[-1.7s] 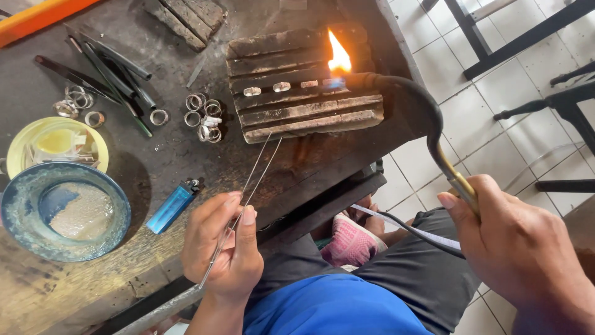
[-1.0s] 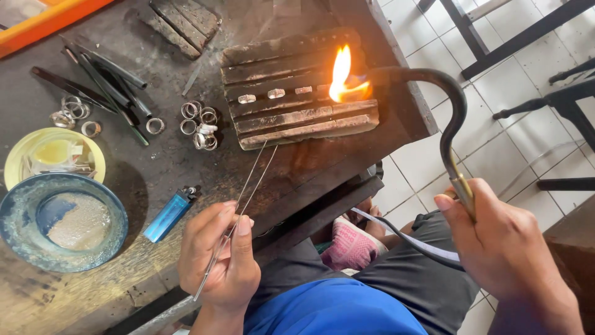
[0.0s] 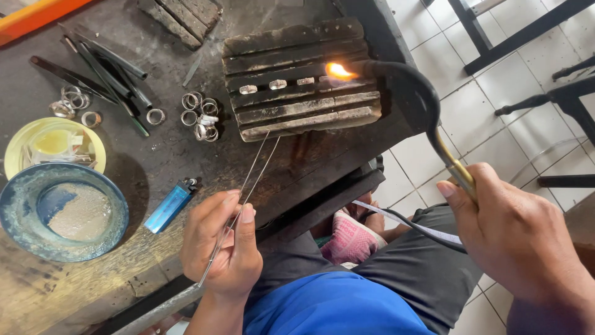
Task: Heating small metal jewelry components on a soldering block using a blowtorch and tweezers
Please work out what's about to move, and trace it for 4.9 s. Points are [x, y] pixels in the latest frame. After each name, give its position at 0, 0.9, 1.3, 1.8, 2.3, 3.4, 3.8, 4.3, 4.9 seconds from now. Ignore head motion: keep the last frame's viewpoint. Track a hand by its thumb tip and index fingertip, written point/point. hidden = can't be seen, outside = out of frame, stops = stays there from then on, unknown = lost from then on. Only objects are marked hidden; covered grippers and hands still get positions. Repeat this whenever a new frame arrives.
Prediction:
curved black and brass blowtorch: [432, 133] [438, 137] [443, 131] [445, 142] [426, 147] [446, 148] [454, 143] [440, 144] [429, 135]
long steel tweezers: [238, 207] [239, 208] [237, 209] [240, 207] [241, 207] [399, 202] [391, 202] stops
left hand: [247, 207]/[235, 199] [247, 204]/[236, 199] [246, 207]/[234, 200] [248, 205]/[237, 198] [249, 205]/[238, 197] [405, 226]/[403, 209] [409, 231]/[404, 196] [409, 236]/[402, 195] [407, 225]/[399, 197]
right hand: [449, 195]/[476, 195] [449, 200]/[481, 204] [452, 195]/[482, 202] [446, 202]/[463, 210] [435, 205]/[461, 209] [445, 210]/[465, 216] [453, 207]/[470, 215] [453, 207]/[475, 205] [463, 188]/[474, 190]

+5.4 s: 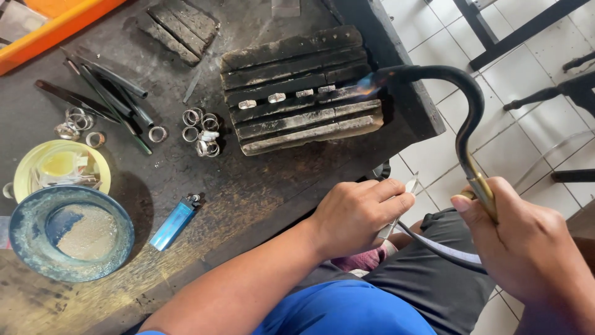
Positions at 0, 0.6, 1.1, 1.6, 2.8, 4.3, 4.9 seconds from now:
curved black and brass blowtorch: [462, 142] [444, 134] [446, 142] [434, 145] [445, 146] [425, 141] [458, 151]
left hand: [411, 234]/[408, 203] [420, 232]/[407, 207] [417, 239]/[407, 206] [383, 230]/[404, 208] [419, 239]/[406, 207] [414, 253]/[400, 211] [417, 242]/[408, 206]
right hand: [464, 206]/[478, 209] [447, 198]/[468, 212] [453, 209]/[488, 218] [450, 211]/[476, 206] [450, 209]/[482, 221] [445, 208]/[483, 213] [458, 218]/[480, 229]

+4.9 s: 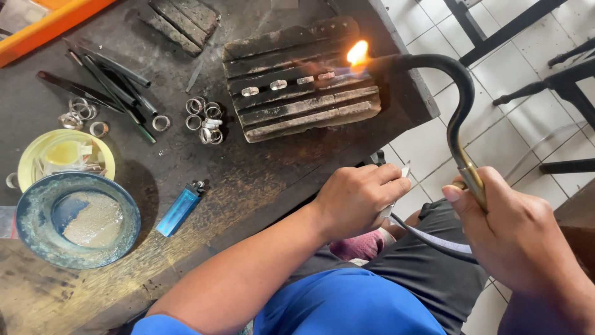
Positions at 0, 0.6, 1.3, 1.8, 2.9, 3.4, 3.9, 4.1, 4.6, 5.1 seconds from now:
curved black and brass blowtorch: [453, 132] [450, 133] [441, 129] [444, 125] [437, 117] [440, 124] [441, 125] [439, 124] [419, 124] [436, 112]
left hand: [416, 219]/[406, 186] [415, 219]/[406, 187] [415, 220]/[402, 187] [390, 204]/[403, 188] [395, 208]/[400, 190] [382, 203]/[401, 188] stops
right hand: [454, 195]/[474, 205] [454, 196]/[478, 201] [451, 192]/[480, 194] [462, 182]/[484, 191] [450, 177]/[461, 185] [449, 190]/[476, 192] [452, 191]/[479, 193] [455, 185]/[483, 188] [463, 168]/[477, 169] [465, 167]/[497, 180]

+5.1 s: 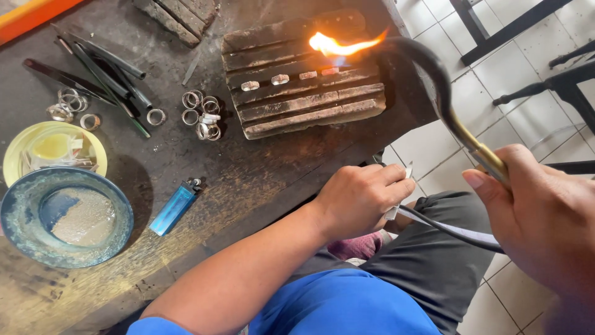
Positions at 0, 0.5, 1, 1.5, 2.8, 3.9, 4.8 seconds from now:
curved black and brass blowtorch: [446, 113] [468, 118] [458, 118] [452, 124] [458, 112] [453, 125] [445, 126]
left hand: [382, 202]/[402, 192] [381, 203]/[402, 191] [384, 198]/[403, 191] [384, 198]/[402, 192] [396, 202]/[395, 196] [380, 202]/[399, 193] [383, 199]/[397, 194]
right hand: [475, 170]/[507, 185] [473, 182]/[483, 184] [466, 182]/[479, 185] [462, 188]/[481, 188] [474, 174]/[508, 191] [465, 183]/[482, 187] [468, 183]/[484, 182]

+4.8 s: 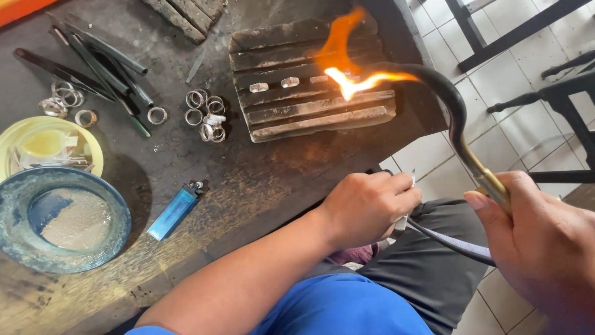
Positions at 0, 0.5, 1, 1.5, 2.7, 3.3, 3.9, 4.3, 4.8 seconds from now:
curved black and brass blowtorch: [456, 136] [450, 136] [433, 134] [419, 133] [472, 127] [455, 129] [452, 128] [442, 127] [430, 126]
long steel tweezers: [406, 202] [405, 207] [405, 208] [405, 211] [392, 216] [260, 219] [258, 217] stops
left hand: [389, 207]/[405, 203] [390, 214]/[402, 205] [388, 212]/[401, 205] [391, 206]/[398, 206] [392, 225]/[411, 205] [264, 217]/[257, 213] stops
right hand: [478, 194]/[494, 194] [477, 194]/[497, 196] [469, 190]/[485, 190] [461, 188]/[481, 187] [471, 191]/[477, 194] [455, 184]/[457, 192] [451, 181]/[451, 188] [446, 182]/[445, 186] [435, 183]/[445, 189]

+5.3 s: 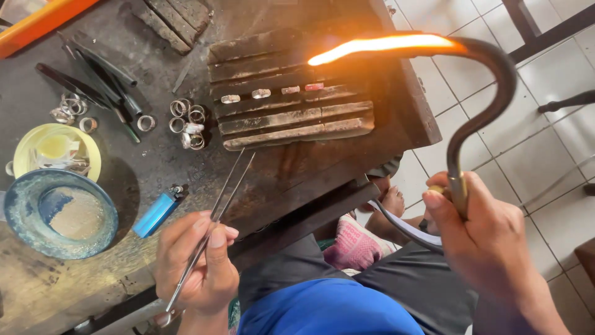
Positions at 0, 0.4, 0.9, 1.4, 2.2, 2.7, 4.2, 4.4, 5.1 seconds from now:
curved black and brass blowtorch: [455, 142] [426, 131] [425, 121] [428, 117] [429, 119] [432, 126] [433, 139] [432, 139] [391, 155]
long steel tweezers: [210, 229] [203, 234] [231, 208] [272, 158] [276, 153] [265, 174] [285, 173] [283, 174] [284, 180]
small silver ring: [314, 87] [314, 87] [314, 87] [315, 87] [315, 84] [307, 101] stops
left hand: [213, 231]/[205, 224] [209, 234]/[204, 229] [241, 206]/[235, 194] [279, 157]/[279, 146] [277, 150]/[284, 144] [265, 180]/[269, 171] [286, 174]/[294, 168] [284, 179]/[290, 169] [287, 182]/[288, 173]
right hand: [435, 196]/[437, 188] [408, 189]/[413, 192] [404, 179]/[410, 187] [408, 175]/[414, 179] [410, 177]/[415, 182] [413, 183]/[417, 185] [414, 193]/[418, 197] [415, 193]/[418, 196] [391, 206]/[414, 218]

